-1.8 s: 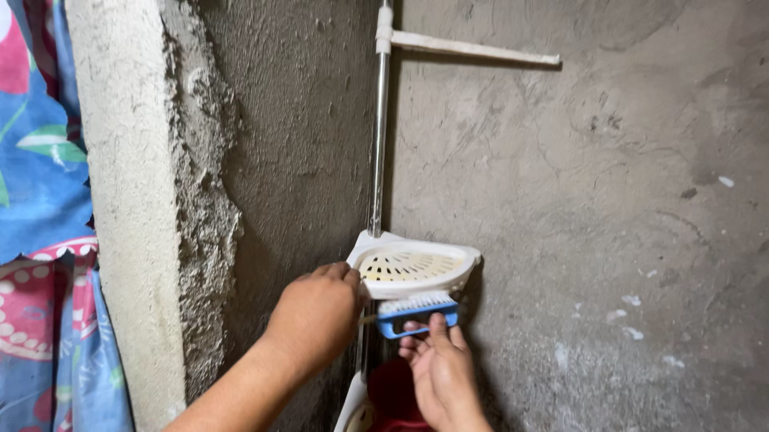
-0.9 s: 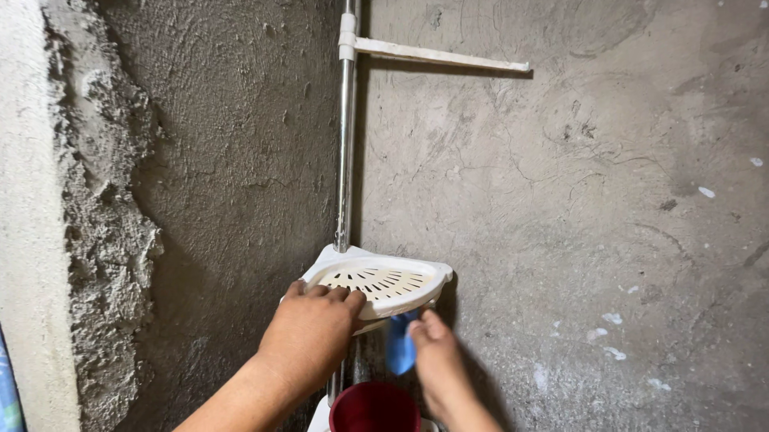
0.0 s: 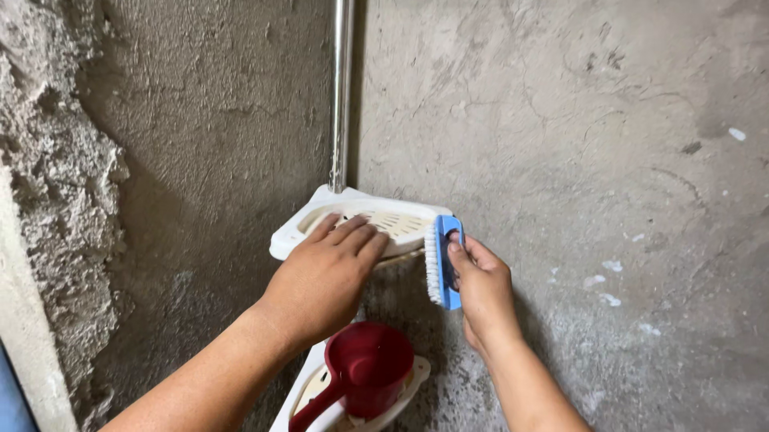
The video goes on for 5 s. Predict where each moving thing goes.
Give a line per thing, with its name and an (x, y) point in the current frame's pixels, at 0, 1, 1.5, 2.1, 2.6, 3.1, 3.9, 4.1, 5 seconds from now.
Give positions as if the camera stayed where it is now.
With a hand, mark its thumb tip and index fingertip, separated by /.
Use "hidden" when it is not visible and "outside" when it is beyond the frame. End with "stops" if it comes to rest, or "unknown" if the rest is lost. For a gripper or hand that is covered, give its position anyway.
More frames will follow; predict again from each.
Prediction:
blue scrub brush: (445, 262) (408, 392) (462, 365) (479, 287) (446, 279) (398, 221) (399, 216) (395, 214) (378, 205)
red plastic water dipper: (368, 366) (364, 358) (389, 340) (386, 338) (348, 374) (327, 296) (328, 202) (331, 192) (304, 179)
left hand: (351, 270)/(380, 231) (356, 426)/(346, 387) (313, 374)/(333, 368) (231, 390)/(243, 375) outside outside/(79, 302) (224, 128)/(258, 133) (249, 126)/(275, 126) (235, 109)/(259, 112)
right hand: (454, 245)/(443, 237) (415, 365)/(407, 364) (482, 339)/(466, 328) (502, 260)/(484, 253) (465, 249)/(444, 232) (405, 215)/(403, 194) (376, 193)/(371, 190) (369, 202)/(363, 204) (375, 214)/(359, 197)

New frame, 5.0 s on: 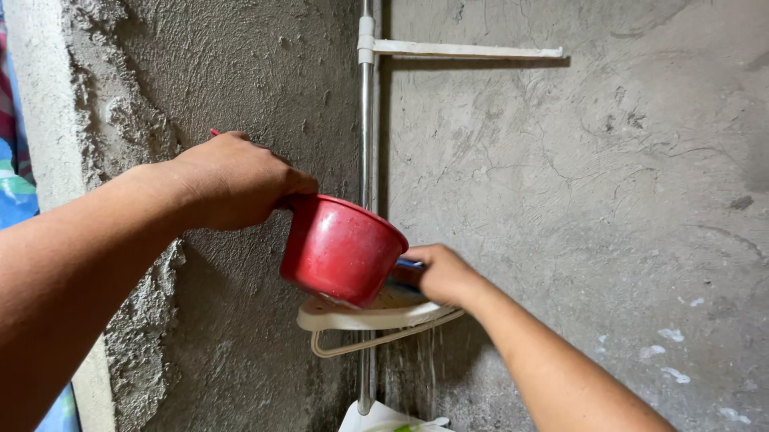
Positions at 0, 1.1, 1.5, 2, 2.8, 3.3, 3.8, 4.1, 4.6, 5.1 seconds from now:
blue scrub brush: (406, 271) (414, 272) (417, 272) (432, 268) (454, 261) (449, 271) (351, 302) (307, 318) (188, 389) (266, 369)
red plastic water dipper: (344, 250) (357, 252) (362, 252) (368, 247) (392, 237) (384, 244) (282, 254) (186, 285) (64, 347) (148, 328)
left hand: (288, 203)/(306, 204) (314, 203)/(325, 203) (320, 200)/(333, 207) (326, 197)/(347, 202) (353, 193)/(366, 198) (346, 195)/(363, 201) (226, 193)/(251, 200) (107, 212)/(154, 218) outside/(37, 262) (72, 238)/(119, 251)
right hand: (403, 278)/(390, 264) (390, 279)/(388, 268) (406, 283)/(405, 257) (412, 281)/(416, 258) (471, 273)/(477, 243) (462, 284)/(471, 256) (369, 304)/(373, 267) (353, 316)/(372, 275) (263, 385)/(280, 335) (285, 356)/(326, 327)

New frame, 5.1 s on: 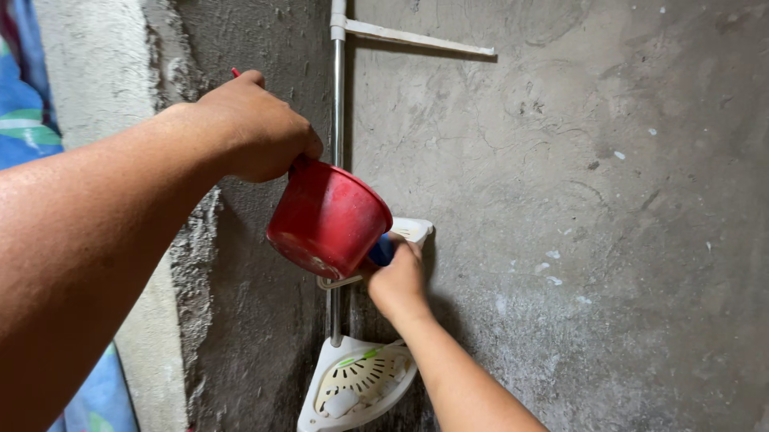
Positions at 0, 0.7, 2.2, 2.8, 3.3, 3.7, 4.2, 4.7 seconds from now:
blue scrub brush: (383, 248) (439, 220) (391, 213) (382, 217) stops
red plastic water dipper: (328, 220) (412, 193) (356, 183) (377, 167) (373, 185) (425, 185) (443, 185) (427, 183)
left hand: (287, 161)/(300, 174) (388, 153)/(393, 163) (328, 141)/(331, 150) (352, 144)/(350, 142) (349, 172)/(340, 165) (386, 194)/(399, 185) (361, 169)/(368, 171) (336, 155)/(353, 164)
right hand: (359, 260)/(386, 239) (421, 230)/(429, 225) (386, 226)/(371, 202) (405, 168)/(408, 154) (383, 179)/(377, 146) (423, 173)/(433, 165) (453, 163)/(455, 168) (436, 142)/(440, 154)

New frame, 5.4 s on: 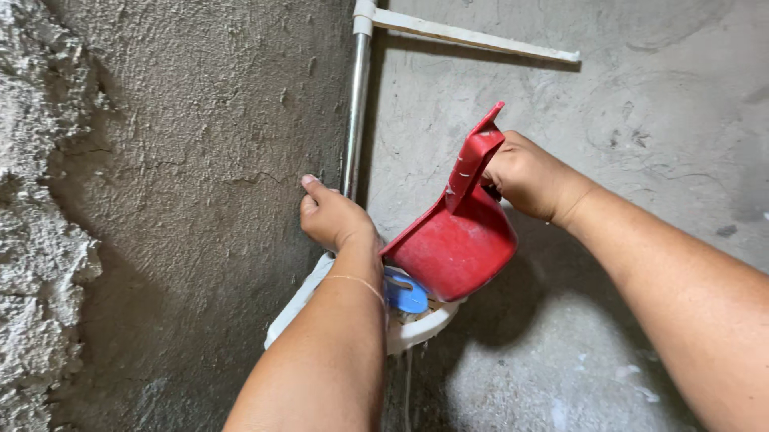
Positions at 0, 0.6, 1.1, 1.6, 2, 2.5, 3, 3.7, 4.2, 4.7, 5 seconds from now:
blue scrub brush: (402, 292) (402, 292) (402, 292) (402, 292) (402, 292) (385, 310) (360, 310) (373, 279) (374, 288) (444, 294) (400, 274)
red plastic water dipper: (453, 245) (470, 279) (509, 269) (436, 280) (484, 282) (478, 253) (457, 265) (466, 248) (467, 256) (501, 261) (496, 251)
left hand: (305, 177)/(340, 195) (307, 175)/(339, 193) (357, 171)/(376, 192) (281, 198)/(312, 200) (377, 199)/(382, 216) (370, 305)/(389, 300) (356, 291)/(363, 280) (374, 294)/(368, 282) (374, 316)/(378, 300) (433, 311)/(430, 294) (401, 295)/(403, 279)
right hand: (479, 171)/(469, 190) (512, 200)/(505, 225) (519, 185)/(526, 208) (487, 189)/(485, 208) (523, 194)/(532, 224) (514, 163)/(511, 191) (493, 184)/(478, 204) (499, 169)/(484, 188) (491, 177)/(480, 196) (502, 193)/(499, 209) (509, 190)/(510, 200)

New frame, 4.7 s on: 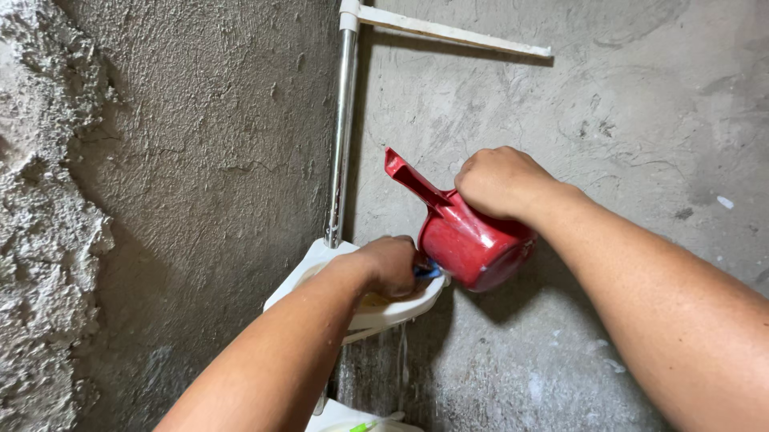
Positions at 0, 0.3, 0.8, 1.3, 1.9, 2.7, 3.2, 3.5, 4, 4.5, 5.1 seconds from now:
blue scrub brush: (425, 270) (388, 254) (362, 263) (321, 261) (257, 258) hidden hidden hidden (250, 325) hidden hidden
red plastic water dipper: (473, 241) (469, 233) (442, 218) (387, 217) (360, 237) (456, 332) (402, 406) (419, 378) outside outside hidden
left hand: (416, 284)/(415, 271) (388, 271)/(391, 259) (345, 282)/(370, 270) (323, 255)/(330, 241) (265, 274)/(264, 270) (293, 284)/(298, 274) (335, 299)/(354, 264) (352, 342)/(388, 318) outside outside unknown
right hand: (473, 183)/(472, 196) (479, 180)/(481, 189) (449, 153)/(449, 173) (384, 162)/(376, 161) (360, 160)/(353, 172) (517, 249)/(505, 260) (466, 345)/(469, 341) (493, 316)/(481, 312) (574, 390)/(543, 363) outside unknown

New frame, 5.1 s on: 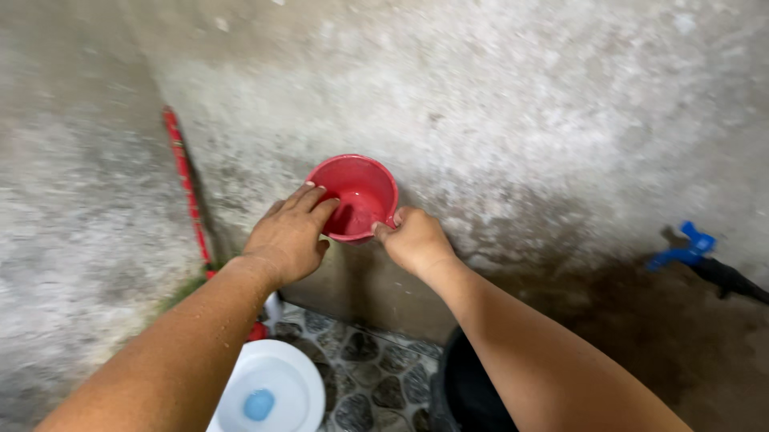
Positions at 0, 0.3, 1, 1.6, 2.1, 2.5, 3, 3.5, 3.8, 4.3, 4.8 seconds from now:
red plastic water dipper: (352, 197) (446, 214) (537, 250) (516, 286) (515, 315) (508, 314) (496, 313) (472, 319) (482, 307) (523, 266) (512, 244)
left hand: (321, 244)/(333, 199) (421, 249)/(423, 211) (517, 260)/(513, 234) (506, 283)/(499, 272) (483, 300)/(475, 287) (474, 298)/(462, 287) (480, 301)/(471, 280) (475, 304)/(467, 283) (473, 295)/(470, 282) (515, 280)/(507, 263) (509, 264)/(495, 253)
right hand: (376, 227)/(394, 227) (468, 237)/(480, 244) (555, 261)/(560, 279) (535, 291)/(539, 298) (528, 305)/(524, 302) (522, 305)/(516, 303) (514, 324)/(506, 320) (491, 324)/(489, 324) (501, 311)/(499, 311) (548, 277)/(555, 274) (553, 256)/(558, 245)

